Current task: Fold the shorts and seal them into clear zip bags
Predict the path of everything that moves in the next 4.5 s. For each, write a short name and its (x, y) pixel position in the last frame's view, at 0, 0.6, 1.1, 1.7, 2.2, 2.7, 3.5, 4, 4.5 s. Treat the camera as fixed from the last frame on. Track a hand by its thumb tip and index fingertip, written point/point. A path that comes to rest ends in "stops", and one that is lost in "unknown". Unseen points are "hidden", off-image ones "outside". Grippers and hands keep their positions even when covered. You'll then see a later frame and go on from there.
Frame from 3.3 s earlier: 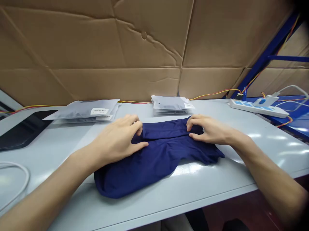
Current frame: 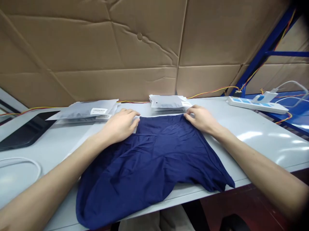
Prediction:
navy blue shorts: (154, 164) (151, 149) (151, 155) (150, 156) (150, 151) (151, 151) (150, 148) (149, 146) (151, 135)
left hand: (139, 120)/(140, 117) (138, 109)/(136, 110) (145, 130)/(144, 130) (145, 138)/(146, 128) (143, 133)/(143, 125) (143, 142)/(142, 129) (144, 136)/(144, 129) unknown
right hand: (185, 114)/(187, 118) (192, 105)/(187, 102) (192, 123)/(189, 125) (183, 125)/(183, 127) (181, 127)/(181, 124) (181, 129)/(178, 120) (183, 124)/(182, 122) (212, 159)/(208, 154) (199, 126)/(195, 124)

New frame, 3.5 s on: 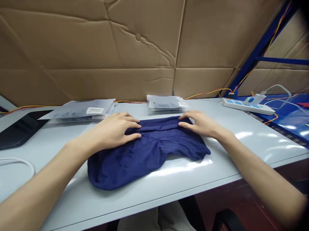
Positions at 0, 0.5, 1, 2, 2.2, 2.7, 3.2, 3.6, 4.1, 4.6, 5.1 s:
navy blue shorts: (147, 147) (147, 145) (148, 135) (150, 134) (149, 133) (149, 131) (149, 131) (149, 131) (151, 129) (175, 129) (171, 128)
right hand: (179, 124)/(179, 122) (207, 157)/(203, 152) (195, 126)/(191, 124) (175, 125)/(176, 126) (177, 125)/(177, 125) (180, 123)/(181, 124) (180, 123)/(181, 124) (181, 122)/(182, 124) (185, 118)/(187, 116) (184, 118)/(185, 117) (183, 118)/(188, 118)

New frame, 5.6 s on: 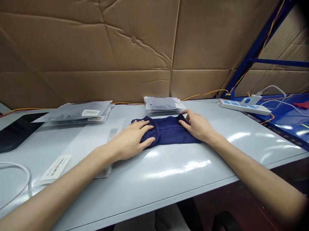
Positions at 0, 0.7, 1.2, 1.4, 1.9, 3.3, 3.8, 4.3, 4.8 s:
navy blue shorts: (167, 131) (169, 130) (170, 130) (170, 130) (158, 135) (163, 143) (154, 142) (146, 142) (143, 139)
clear zip bag with barcode label: (84, 148) (84, 148) (84, 148) (84, 148) (84, 148) (111, 135) (119, 131) (117, 132) (126, 127)
left hand: (155, 138)/(153, 128) (144, 135)/(141, 125) (141, 142)/(141, 128) (143, 142)/(143, 127) (148, 140)/(147, 124) (133, 136)/(137, 130) (140, 132)/(137, 133) (139, 122)/(137, 127) (130, 128)/(131, 129)
right hand: (180, 120)/(181, 115) (186, 112)/(185, 108) (187, 113)/(185, 108) (186, 112)/(184, 107) (148, 115)/(148, 108) (160, 131)/(158, 128) (157, 131)/(150, 129) (147, 135)/(148, 141) (143, 137)/(139, 134)

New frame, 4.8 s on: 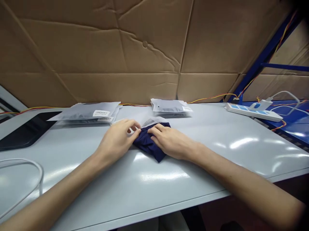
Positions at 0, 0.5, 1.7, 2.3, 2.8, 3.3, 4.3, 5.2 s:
navy blue shorts: (152, 141) (150, 135) (143, 133) (142, 132) (140, 133) (137, 131) (139, 129) (135, 123)
clear zip bag with barcode label: (139, 128) (133, 127) (139, 122) (139, 125) (135, 125) (134, 129) (134, 129) (131, 123)
left hand: (140, 129)/(140, 131) (132, 134)/(133, 135) (135, 138)/(127, 131) (132, 135)/(126, 133) (128, 132)/(124, 132) (127, 139)/(129, 140) (133, 142)/(128, 143) (128, 136)/(130, 141)
right hand: (152, 138)/(147, 136) (139, 139)/(139, 132) (155, 140)/(149, 122) (152, 134)/(151, 124) (152, 135)/(149, 127) (159, 126)/(154, 124) (155, 132)/(147, 122) (148, 130)/(150, 136)

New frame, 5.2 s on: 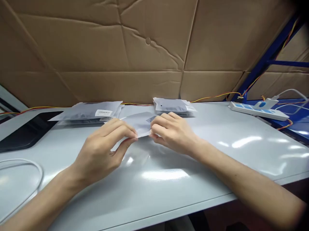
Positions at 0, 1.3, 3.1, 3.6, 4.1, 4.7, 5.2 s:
navy blue shorts: (140, 123) (132, 151) (126, 144) (107, 125) (87, 104) stops
clear zip bag with barcode label: (138, 123) (131, 153) (129, 148) (109, 127) (87, 104) stops
clear zip bag with barcode label: (174, 105) (174, 105) (174, 105) (171, 105) (167, 108) (153, 139) (158, 154)
navy blue shorts: hidden hidden (174, 104) (170, 105) (166, 107) (155, 132) (160, 145)
left hand: (133, 137)/(135, 142) (146, 159)/(153, 145) (113, 112)/(110, 116) unknown
right hand: (153, 130)/(155, 136) (162, 123)/(160, 124) (166, 121)/(165, 124) (182, 113)/(180, 104) (169, 121)/(170, 114) (161, 121)/(160, 123) (167, 120)/(168, 123)

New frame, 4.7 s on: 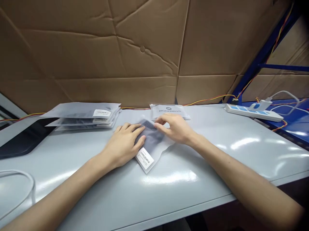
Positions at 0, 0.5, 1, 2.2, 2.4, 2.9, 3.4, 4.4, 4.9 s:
clear zip bag with barcode label: (149, 142) (153, 158) (154, 158) (139, 151) (144, 159) (144, 157) (146, 155) (128, 153) (118, 150)
navy blue shorts: (150, 136) (155, 149) (156, 150) (141, 141) (146, 146) (146, 147) (154, 140) (167, 129) (168, 126)
left hand: (146, 136)/(146, 129) (162, 163)/(160, 142) (162, 162)/(163, 140) (147, 142)/(145, 133) (153, 148)/(151, 137) (157, 153)/(154, 133) (156, 147)/(150, 127) (140, 144)/(144, 135) (140, 138)/(140, 138)
right hand: (155, 126)/(155, 127) (162, 123)/(164, 126) (165, 122)/(167, 128) (161, 133)/(160, 136) (159, 132)/(159, 135) (153, 137)/(158, 140) unknown

